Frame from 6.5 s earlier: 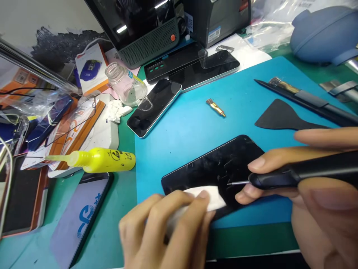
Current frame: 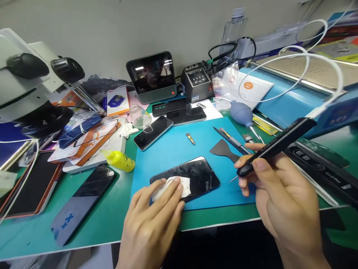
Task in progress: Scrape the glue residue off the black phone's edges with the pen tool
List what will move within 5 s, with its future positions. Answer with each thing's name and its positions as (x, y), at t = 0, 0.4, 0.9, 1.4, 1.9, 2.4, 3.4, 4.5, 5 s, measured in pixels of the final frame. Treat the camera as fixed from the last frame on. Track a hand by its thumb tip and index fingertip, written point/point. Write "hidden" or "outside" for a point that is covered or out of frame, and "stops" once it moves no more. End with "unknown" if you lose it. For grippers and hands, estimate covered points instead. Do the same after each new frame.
black pen tool with white cable: (256, 160) (294, 152) (286, 150) (293, 150) (254, 154) (202, 147) stops
white cleaning wipe: (175, 188) (174, 196) (163, 191) (148, 188) (152, 188) (152, 187) (152, 188) (151, 188) (145, 191)
black phone with glue residue: (186, 180) (187, 181) (187, 182) (184, 180) (183, 182) (175, 185) stops
left hand: (174, 200)/(182, 187) (184, 209)/(189, 189) (162, 210)/(173, 192) (140, 197)/(142, 176) (171, 201)/(159, 168) (172, 202)/(158, 169) (172, 201)/(157, 169) (170, 201)/(156, 169) (154, 198)/(150, 176)

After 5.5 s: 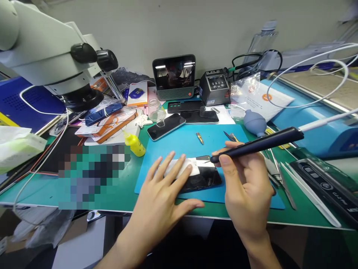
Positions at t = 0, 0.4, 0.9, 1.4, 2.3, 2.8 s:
black pen tool with white cable: (256, 146) (252, 145) (208, 153) (205, 151) (250, 146) (250, 146)
white cleaning wipe: (185, 167) (189, 164) (157, 174) (155, 172) (184, 165) (182, 171)
black phone with glue residue: (194, 176) (195, 176) (184, 178) (181, 178) (194, 175) (194, 176)
left hand: (200, 206)/(190, 167) (205, 198)/(194, 166) (150, 180)/(156, 176) (150, 178)/(156, 173) (196, 188)/(193, 171) (190, 185)/(194, 170)
right hand: (222, 155)/(224, 144) (222, 157)/(223, 145) (196, 168)/(194, 157) (192, 166)/(191, 155) (220, 158)/(220, 146) (223, 155)/(224, 143)

